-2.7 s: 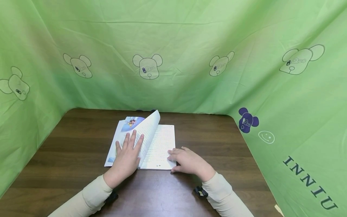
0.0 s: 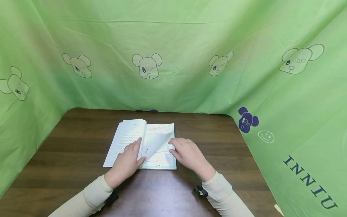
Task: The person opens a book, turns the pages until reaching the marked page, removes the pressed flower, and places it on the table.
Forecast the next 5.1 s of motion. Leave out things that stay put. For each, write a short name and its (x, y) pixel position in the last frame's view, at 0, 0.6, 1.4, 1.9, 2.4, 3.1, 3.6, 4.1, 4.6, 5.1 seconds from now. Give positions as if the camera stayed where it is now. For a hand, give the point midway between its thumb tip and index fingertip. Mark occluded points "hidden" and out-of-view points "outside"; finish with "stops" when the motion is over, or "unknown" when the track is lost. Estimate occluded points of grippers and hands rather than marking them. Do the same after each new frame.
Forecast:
left hand: (152, 149) (148, 144) (151, 151) (149, 154) (154, 159) (152, 154) (149, 145) (151, 147) (151, 150) (152, 154)
right hand: (178, 147) (178, 164) (180, 165) (183, 165) (180, 158) (179, 146) (178, 159) (179, 165) stops

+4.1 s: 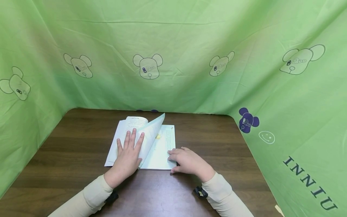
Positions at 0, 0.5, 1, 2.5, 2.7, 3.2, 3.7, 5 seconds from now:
left hand: (151, 147) (151, 150) (153, 154) (153, 151) (152, 147) (151, 146) (153, 150) (152, 157)
right hand: (179, 166) (180, 165) (180, 165) (178, 148) (180, 149) (180, 166) (180, 165) (182, 158)

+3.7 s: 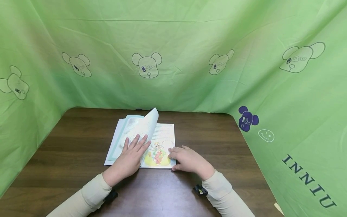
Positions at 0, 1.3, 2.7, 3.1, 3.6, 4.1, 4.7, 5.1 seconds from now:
left hand: (153, 149) (152, 156) (150, 146) (152, 151) (149, 154) (149, 154) (152, 154) (154, 158)
right hand: (180, 164) (181, 157) (178, 163) (179, 165) (180, 166) (181, 164) (181, 157) (179, 154)

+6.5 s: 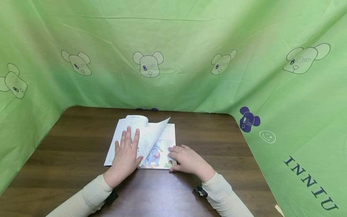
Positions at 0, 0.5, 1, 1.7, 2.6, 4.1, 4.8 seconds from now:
left hand: (149, 144) (150, 146) (151, 152) (148, 152) (150, 153) (151, 144) (152, 145)
right hand: (179, 163) (179, 163) (180, 163) (179, 163) (181, 164) (180, 152) (179, 163)

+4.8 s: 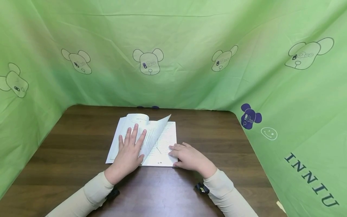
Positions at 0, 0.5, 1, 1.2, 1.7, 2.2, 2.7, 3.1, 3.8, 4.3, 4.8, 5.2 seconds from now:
left hand: (153, 144) (152, 145) (153, 149) (154, 150) (152, 153) (152, 152) (149, 149) stops
right hand: (181, 161) (181, 160) (181, 160) (181, 160) (182, 160) (180, 157) (173, 147) (169, 147) (169, 150) (171, 149) (172, 147) (176, 143)

